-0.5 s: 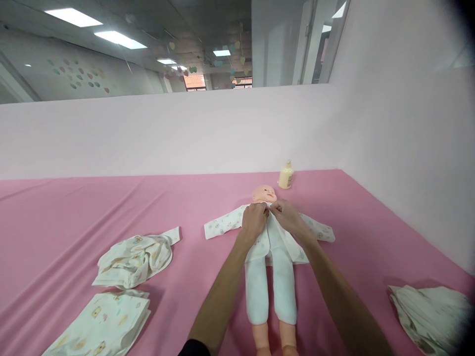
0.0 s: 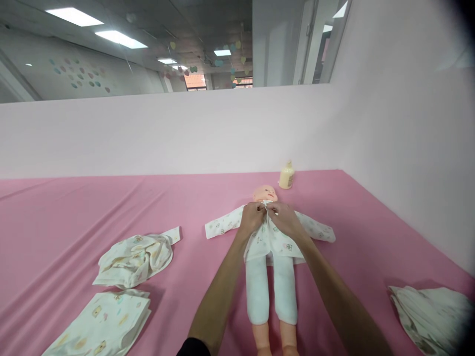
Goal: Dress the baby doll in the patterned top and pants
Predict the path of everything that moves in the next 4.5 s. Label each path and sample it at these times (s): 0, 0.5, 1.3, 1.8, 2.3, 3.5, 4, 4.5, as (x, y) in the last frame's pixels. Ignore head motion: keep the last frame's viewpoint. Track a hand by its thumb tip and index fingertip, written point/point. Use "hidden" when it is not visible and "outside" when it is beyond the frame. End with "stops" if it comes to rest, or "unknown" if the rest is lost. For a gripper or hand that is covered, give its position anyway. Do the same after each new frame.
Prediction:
left hand: (264, 211)/(264, 217) (266, 206)/(266, 214) (265, 207)/(265, 213) (259, 232)/(262, 224) (272, 236)/(270, 230) (270, 226)/(271, 227) (267, 228)/(270, 226) (267, 228)/(269, 224)
right hand: (272, 210)/(276, 216) (273, 210)/(267, 214) (271, 214)/(264, 211) (274, 233)/(271, 227) (285, 229)/(283, 230) (280, 225)/(281, 230) stops

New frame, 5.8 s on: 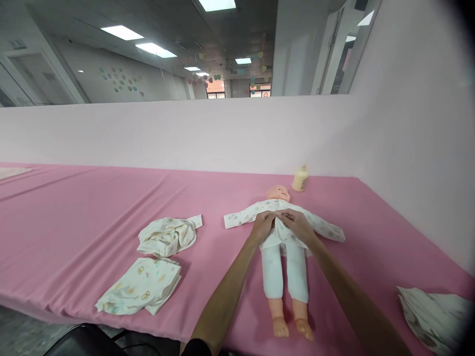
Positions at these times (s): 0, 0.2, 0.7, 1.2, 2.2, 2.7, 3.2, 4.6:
left hand: (277, 213)/(278, 221) (278, 212)/(278, 220) (277, 215)/(279, 221) (279, 215)/(280, 223) (278, 223)/(270, 229) (283, 233)/(284, 230) (282, 222)/(284, 221) (283, 223)/(285, 217)
right hand: (278, 215)/(276, 215) (278, 217)/(276, 214) (282, 219)/(283, 215) (283, 221)/(281, 217) (280, 222)/(280, 219) (284, 223)/(286, 225) (283, 220)/(284, 221) (291, 221)/(290, 224)

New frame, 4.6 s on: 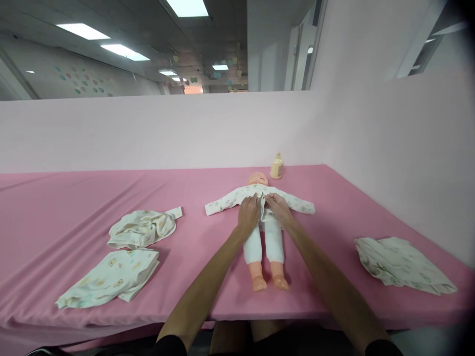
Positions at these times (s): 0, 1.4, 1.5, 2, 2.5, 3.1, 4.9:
left hand: (258, 200)/(260, 196) (259, 204)/(263, 197) (259, 204)/(262, 197) (260, 202)/(263, 206) (258, 200)/(262, 206) (254, 198)/(255, 207) (239, 219)/(239, 220)

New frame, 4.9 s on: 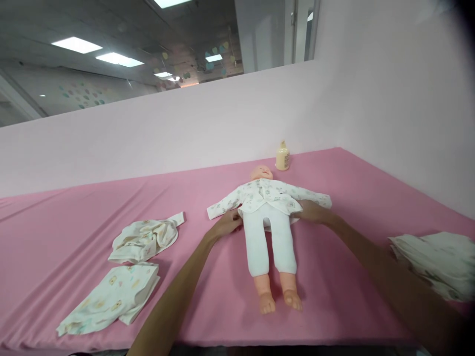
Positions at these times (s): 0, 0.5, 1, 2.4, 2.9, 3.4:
white leaf-patterned baby pants: (438, 260) (438, 260) (438, 260) outside hidden hidden
left hand: (242, 221)/(243, 223) (240, 214)/(242, 217) (242, 215)/(243, 213) outside/(312, 338) unknown

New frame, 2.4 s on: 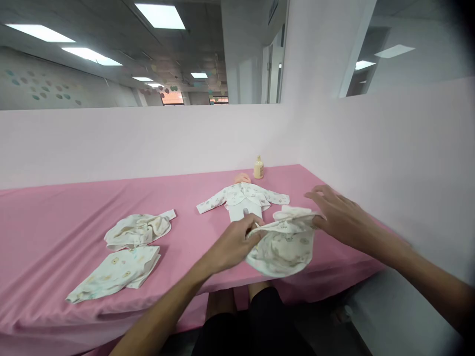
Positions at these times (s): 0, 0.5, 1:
white leaf-patterned baby pants: (283, 242) (286, 235) (273, 248)
left hand: (266, 230)/(265, 233) (250, 201)/(243, 195) (264, 200)/(241, 207)
right hand: (318, 212)/(304, 197) (340, 179)/(331, 177) (308, 197)/(296, 195)

